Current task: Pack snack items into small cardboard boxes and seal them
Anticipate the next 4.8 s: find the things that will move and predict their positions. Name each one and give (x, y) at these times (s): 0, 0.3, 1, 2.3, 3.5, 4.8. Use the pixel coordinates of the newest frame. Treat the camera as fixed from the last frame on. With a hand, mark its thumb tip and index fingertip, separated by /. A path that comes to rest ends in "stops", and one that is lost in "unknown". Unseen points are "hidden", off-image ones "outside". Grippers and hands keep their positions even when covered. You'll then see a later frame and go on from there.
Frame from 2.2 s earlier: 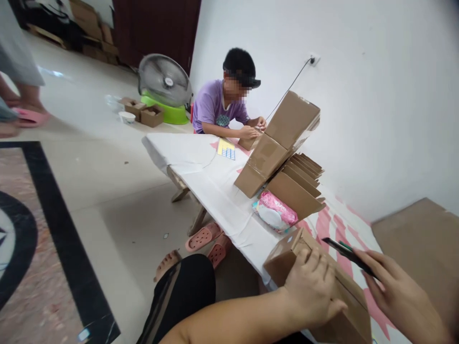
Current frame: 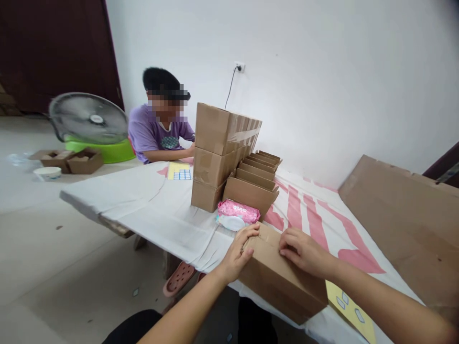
small cardboard box: (281, 273) (280, 273) (278, 265) (278, 267) (297, 283) (279, 256)
left hand: (253, 249)/(259, 235) (254, 249)/(259, 235) (252, 248)/(259, 234) (251, 250)/(257, 231) (264, 284)/(266, 273) (245, 254)/(251, 249)
right hand: (283, 249)/(282, 254) (291, 242)/(292, 249) (352, 326)/(346, 324) (313, 292)/(314, 263) (319, 282)/(307, 276) (290, 237)/(292, 243)

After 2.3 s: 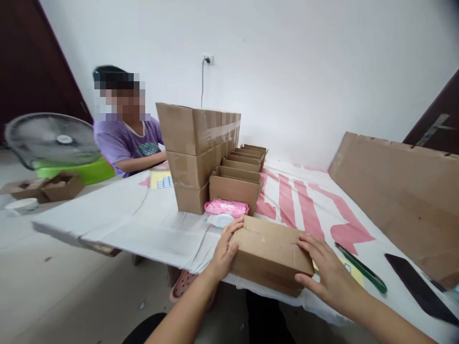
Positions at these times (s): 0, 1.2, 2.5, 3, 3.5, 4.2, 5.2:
small cardboard box: (270, 254) (288, 265) (269, 243) (254, 246) (244, 237) (244, 237) (242, 234)
white and yellow snack pouch: hidden hidden (264, 233) (272, 213) (272, 162) (260, 157) (254, 263)
left hand: (236, 244)/(242, 224) (250, 274)/(251, 263) (230, 249)/(235, 243) (215, 241)/(220, 237) (236, 200)/(229, 171) (247, 144)/(240, 148) (213, 256)/(203, 236)
right hand: (301, 271)/(299, 244) (304, 261)/(294, 257) (274, 224)/(277, 229) (293, 201)/(296, 210) (292, 151)/(295, 160) (267, 163)/(264, 159) (265, 278)/(277, 243)

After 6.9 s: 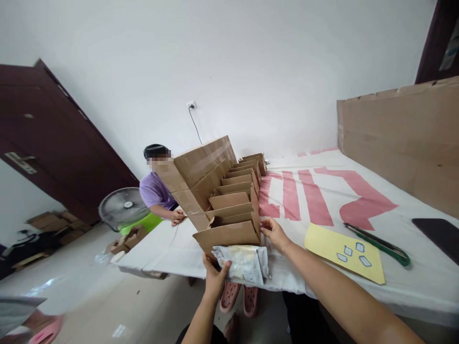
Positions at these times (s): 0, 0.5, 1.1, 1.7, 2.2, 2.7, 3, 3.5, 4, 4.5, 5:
small blue-edged sticker: hidden hidden (265, 231) (296, 249) (299, 269) (261, 274) (258, 281) (302, 245) (316, 246) (331, 247) (331, 247)
small blue-edged sticker: hidden hidden hidden hidden hidden hidden hidden hidden hidden (262, 288) (315, 244)
left hand: (228, 259)/(205, 250) (227, 260)/(205, 250) (228, 259)/(206, 249) (229, 259)/(204, 249) (230, 267)/(209, 259) (257, 282)/(260, 273) (256, 284)/(259, 284) (255, 287)/(258, 287) (257, 286)/(260, 286) (256, 282)/(259, 278) (258, 285)/(257, 273)
right hand: (258, 229)/(261, 223) (261, 226)/(261, 227) (267, 230)/(268, 230) (299, 248)/(302, 250) (297, 267)/(300, 270) (265, 277)/(267, 279) (264, 281)/(264, 283) (308, 245)/(306, 243) (314, 242)/(312, 241) (262, 282)/(267, 285) (315, 239)/(317, 241)

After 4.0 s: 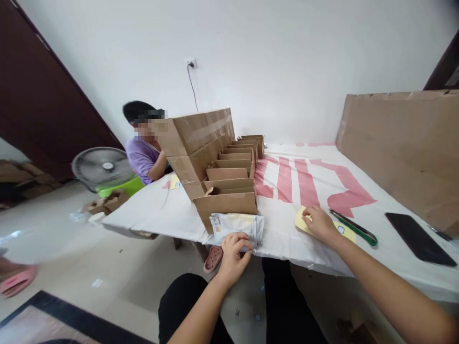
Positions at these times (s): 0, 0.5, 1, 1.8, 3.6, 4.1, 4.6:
small cardboard box: (227, 201) (227, 201) (227, 201) (227, 201) (220, 201) (230, 185) (239, 185)
white and yellow snack pouch: (237, 229) (237, 229) (237, 229) (236, 232) (225, 230) (236, 210) (240, 204)
small blue-edged sticker: (306, 224) (318, 226) (318, 226) (318, 226) hidden hidden hidden
small blue-edged sticker: hidden (255, 251) (304, 222) (306, 227) hidden hidden hidden
left hand: (248, 251)/(251, 250) (248, 247)/(251, 245) (249, 250)/(249, 241) (234, 244)/(216, 226) (220, 239)/(193, 214) (233, 221)/(209, 199) (237, 219)/(216, 199)
right hand: (303, 221)/(301, 220) (254, 247)/(258, 250) (303, 219)/(305, 221) (257, 244)/(251, 233) unknown

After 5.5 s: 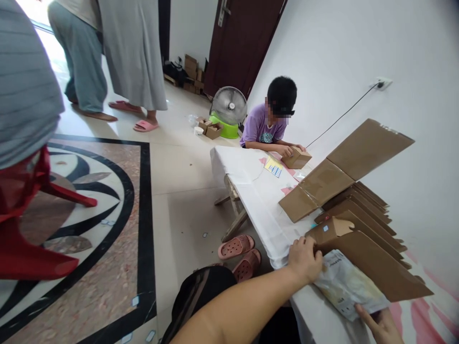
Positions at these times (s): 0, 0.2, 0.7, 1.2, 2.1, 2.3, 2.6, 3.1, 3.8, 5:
small cardboard box: (362, 260) (361, 256) (357, 254) (357, 255) (358, 255) (358, 251) stops
white and yellow snack pouch: (348, 285) (347, 288) (345, 288) (345, 288) (345, 288) (343, 288) (344, 289) (340, 287) (325, 268) (323, 268)
small blue-edged sticker: (326, 228) (326, 228) (323, 227) (326, 229) (326, 227) hidden hidden hidden (347, 287) outside
left hand: (321, 254)/(318, 246) (318, 244)/(318, 253) (330, 234)/(323, 225) (330, 240)/(325, 224) (328, 238)/(325, 225) unknown
right hand: (353, 302)/(358, 282) (356, 304)/(359, 284) (359, 300)/(358, 284) (359, 301)/(357, 285) (359, 300)/(356, 286) (360, 300)/(356, 286) (360, 301)/(355, 286) (358, 303)/(347, 292) (335, 316)/(348, 295) outside

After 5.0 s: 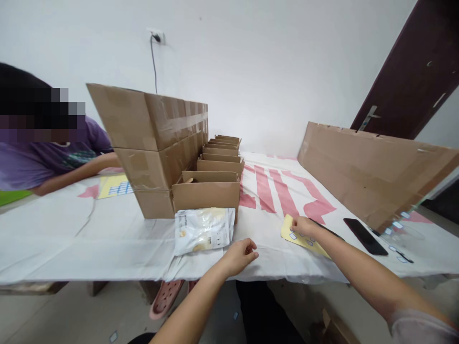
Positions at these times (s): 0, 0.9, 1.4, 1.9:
left hand: (257, 254)/(257, 251) (196, 224)/(179, 215) (196, 226)/(173, 210) (200, 240)/(210, 215)
right hand: (291, 227)/(294, 226) (265, 249)/(263, 252) stops

